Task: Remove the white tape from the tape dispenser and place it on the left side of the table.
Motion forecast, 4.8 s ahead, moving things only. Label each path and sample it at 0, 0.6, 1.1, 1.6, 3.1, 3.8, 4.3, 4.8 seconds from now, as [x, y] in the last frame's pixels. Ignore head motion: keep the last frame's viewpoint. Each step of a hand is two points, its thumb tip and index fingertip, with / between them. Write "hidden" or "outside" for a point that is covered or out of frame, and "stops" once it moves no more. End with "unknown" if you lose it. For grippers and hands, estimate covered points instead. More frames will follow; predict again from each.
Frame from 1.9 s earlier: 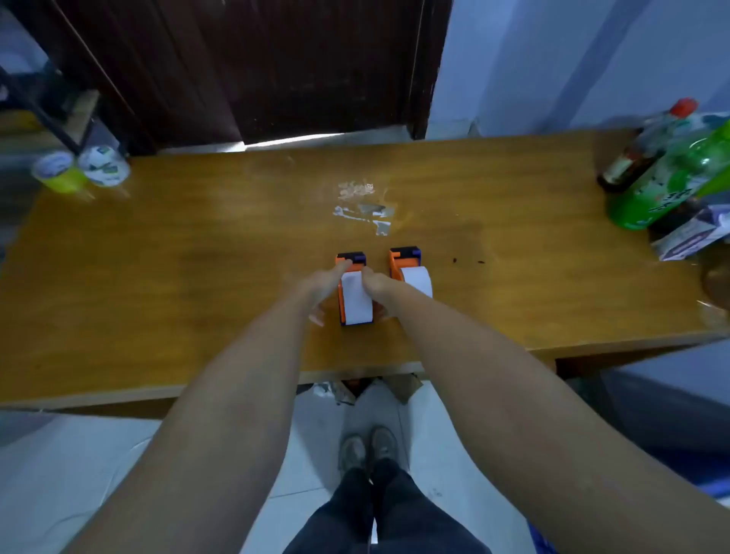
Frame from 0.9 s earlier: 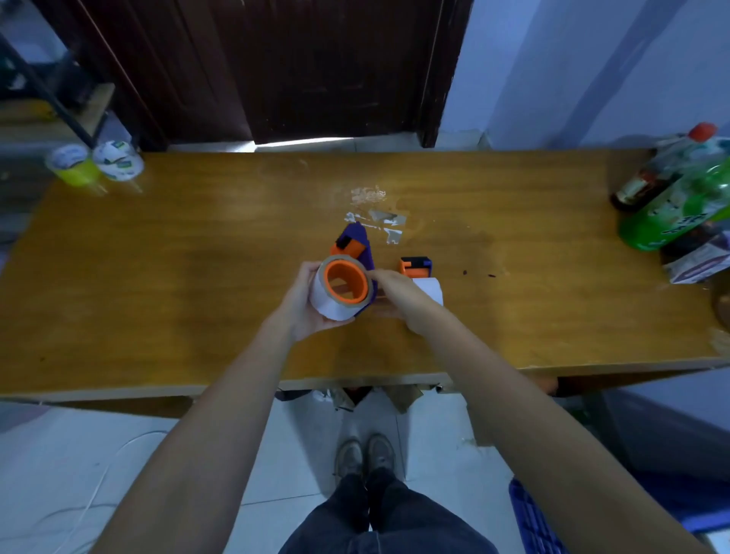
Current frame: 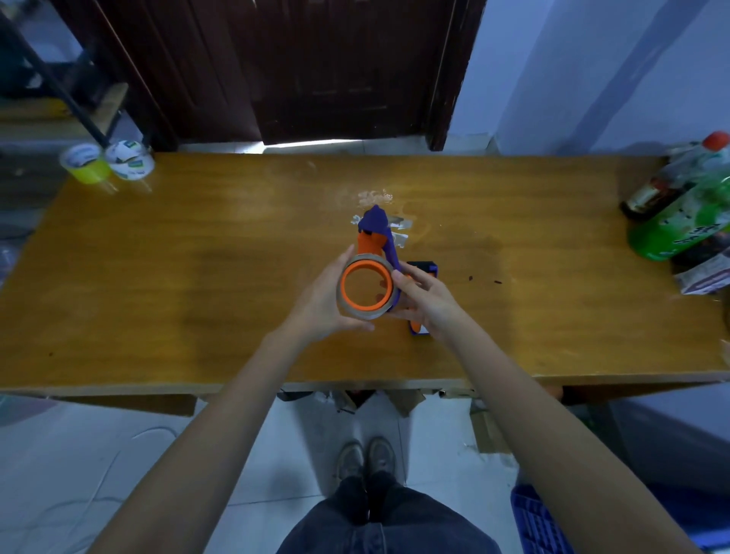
orange and blue tape dispenser: [374, 251] [377, 249] [382, 247] [383, 247] [367, 304] [375, 298] stops
white tape roll with green core: [366, 287] [367, 281] [370, 281] [372, 280] [355, 282] [347, 294] [306, 290] [176, 306]
left hand: [378, 329]/[354, 246] [383, 318]/[364, 251] [380, 320]/[367, 251] [379, 321]/[370, 248] [375, 303]/[343, 266] [368, 315]/[332, 274] [333, 314]/[291, 268] [135, 308]/[150, 308]
right hand: [390, 276]/[393, 262] [391, 288]/[393, 262] [397, 286]/[397, 261] [401, 277]/[394, 266] [383, 302]/[373, 309] [428, 307]/[458, 292] [374, 276]/[391, 263] [186, 308]/[207, 297]

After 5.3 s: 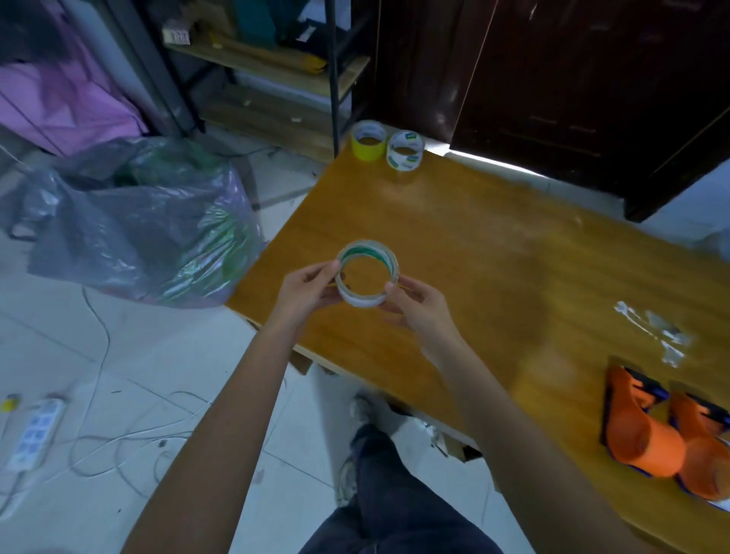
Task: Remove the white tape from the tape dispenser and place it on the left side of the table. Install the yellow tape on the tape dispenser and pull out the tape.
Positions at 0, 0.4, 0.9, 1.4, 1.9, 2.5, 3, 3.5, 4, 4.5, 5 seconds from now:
white tape roll with green core: [366, 273] [347, 219] [341, 187] [351, 185] [347, 177] [355, 172] [367, 138] stops
yellow tape roll: [368, 140] [368, 140] [368, 140] [368, 140] [368, 138] [389, 113] [394, 165] [392, 200] [464, 291] [567, 393] [638, 433]
left hand: [340, 263]/[346, 266] [320, 202]/[326, 211] [315, 165]/[319, 172] [328, 159]/[330, 168] [332, 194]/[338, 181] [339, 198]/[347, 176] [360, 150]/[363, 133] [373, 172]/[377, 171] [448, 259]/[452, 255] [560, 377]/[551, 362] [645, 425]/[628, 402]
right hand: [384, 282]/[391, 276] [358, 216]/[366, 216] [346, 177]/[356, 182] [356, 173]/[362, 181] [365, 144]/[366, 125] [381, 127]/[380, 115] [383, 171]/[385, 162] [392, 195]/[422, 195] [470, 293]/[475, 300] [606, 424]/[601, 423] [701, 468]/[679, 460]

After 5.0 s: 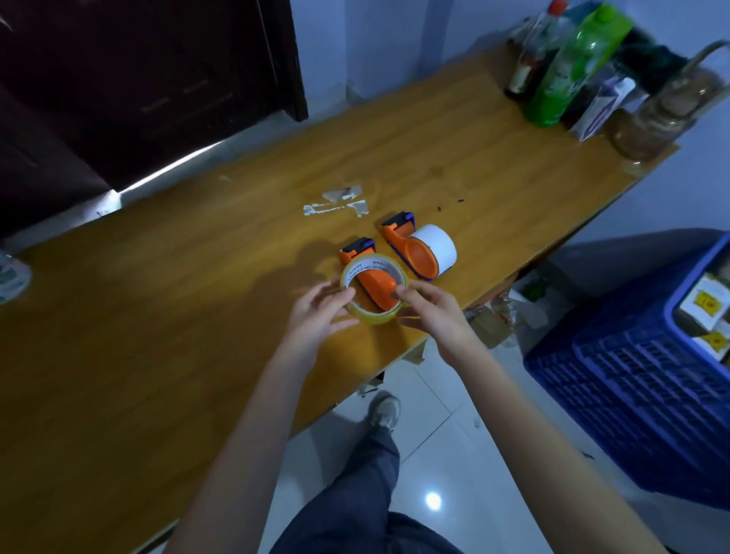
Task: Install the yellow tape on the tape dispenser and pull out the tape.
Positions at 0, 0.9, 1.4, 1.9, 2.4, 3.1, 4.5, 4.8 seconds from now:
orange and blue tape dispenser: [370, 274] [370, 274] [370, 274] [368, 277] [359, 257] [364, 256] [388, 257] [395, 255]
yellow tape roll: [374, 288] [402, 264] [404, 265] [408, 259] [384, 262] [384, 264] [384, 276] [389, 257]
left hand: [355, 292]/[344, 283] [385, 252]/[376, 247] [357, 259]/[359, 253] [365, 281]/[358, 282] [361, 301]/[357, 281] [365, 297]/[366, 278] [376, 241]/[371, 251] [421, 293]/[403, 241]
right hand: [396, 283]/[394, 284] [417, 272]/[405, 274] [424, 272]/[407, 271] [430, 265]/[417, 270] [398, 253]/[387, 260] [403, 251]/[397, 265] [386, 269]/[382, 266] [391, 269]/[383, 272]

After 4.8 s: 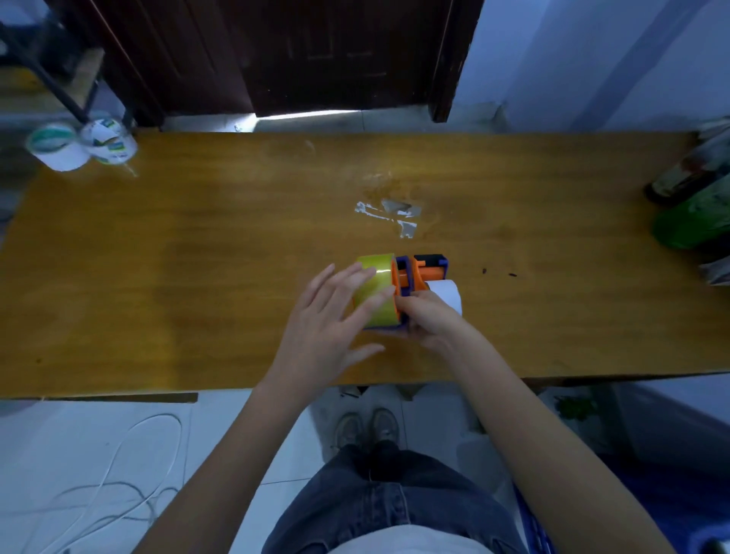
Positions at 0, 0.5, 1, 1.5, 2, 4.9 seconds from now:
orange and blue tape dispenser: [398, 291] [378, 300] [377, 307] [374, 302] [381, 273] [365, 278]
yellow tape roll: [376, 290] [380, 298] [379, 302] [374, 316] [394, 313] [398, 303]
left hand: [381, 341]/[386, 283] [385, 311]/[381, 316] [381, 317]/[379, 326] [336, 256]/[349, 256] [330, 196]/[334, 199] [364, 280]/[349, 257]
right hand: [378, 302]/[373, 300] [375, 307]/[366, 300] [368, 312]/[362, 309] [370, 318]/[366, 294] [384, 304]/[383, 271] [385, 298]/[376, 297]

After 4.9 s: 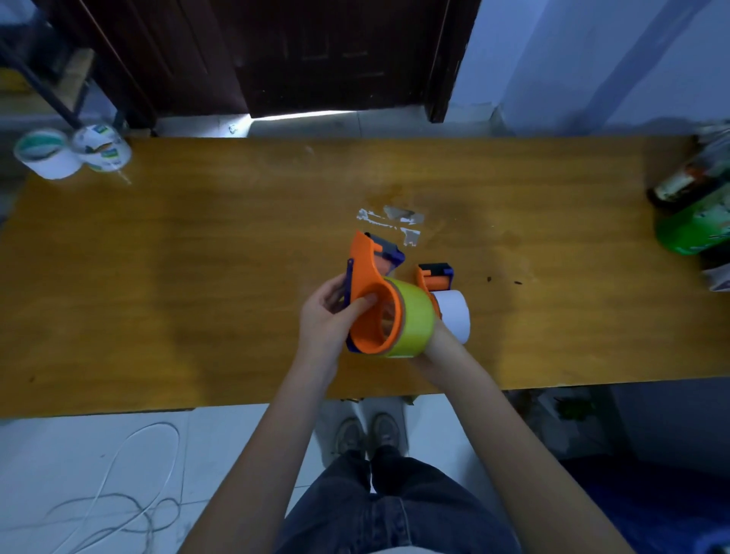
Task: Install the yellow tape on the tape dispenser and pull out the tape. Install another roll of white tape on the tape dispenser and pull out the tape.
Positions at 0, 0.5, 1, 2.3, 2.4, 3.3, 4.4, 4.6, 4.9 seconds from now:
orange and blue tape dispenser: [372, 292] [368, 302] [364, 299] [356, 303] stops
orange and blue tape dispenser: [436, 284] [436, 284] [436, 284] [472, 296] [487, 289] [503, 270] [494, 280] [475, 289] [450, 303]
white tape roll with printed grey core: [453, 315] [453, 315] [453, 315] [471, 314] [479, 310] [505, 304] [464, 280] [477, 281] [465, 279]
yellow tape roll: [407, 319] [370, 336] [367, 334] [371, 342] stops
left hand: [372, 296]/[356, 271] [366, 303]/[351, 275] [364, 302]/[341, 279] [467, 302]/[429, 289] [465, 290]/[437, 280] [497, 339]/[467, 270] [467, 295]/[411, 259] [478, 304]/[424, 260] [463, 307]/[422, 258]
right hand: [392, 312]/[382, 310] [383, 329]/[387, 322] [391, 319]/[390, 314] [456, 322]/[456, 324] [468, 312]/[469, 314] [496, 299]/[486, 277] [509, 287]/[482, 290] [484, 299]/[468, 299] [460, 316]/[452, 323]

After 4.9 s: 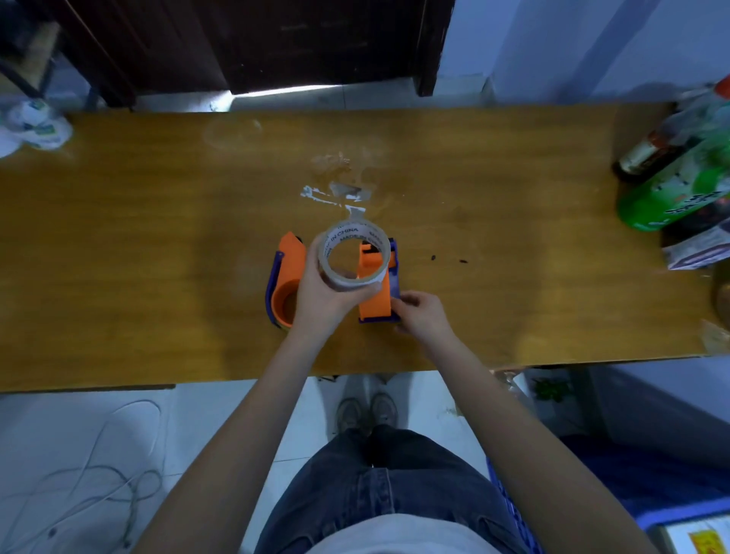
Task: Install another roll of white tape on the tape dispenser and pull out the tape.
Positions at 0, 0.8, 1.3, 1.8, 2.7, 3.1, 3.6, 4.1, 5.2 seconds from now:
white tape roll with printed grey core: [355, 255] [346, 273] [291, 280] [177, 327] outside outside outside outside outside
left hand: [378, 286]/[338, 235] [377, 300]/[332, 242] [272, 302]/[267, 288] [150, 345]/[152, 334] outside outside outside outside outside
right hand: [390, 295]/[384, 302] [389, 258]/[377, 266] [306, 280]/[310, 272] [201, 323]/[219, 318] outside/[17, 291] outside/[20, 242] [12, 182]/[39, 196] [9, 144]/[34, 132] [39, 143]/[35, 138]

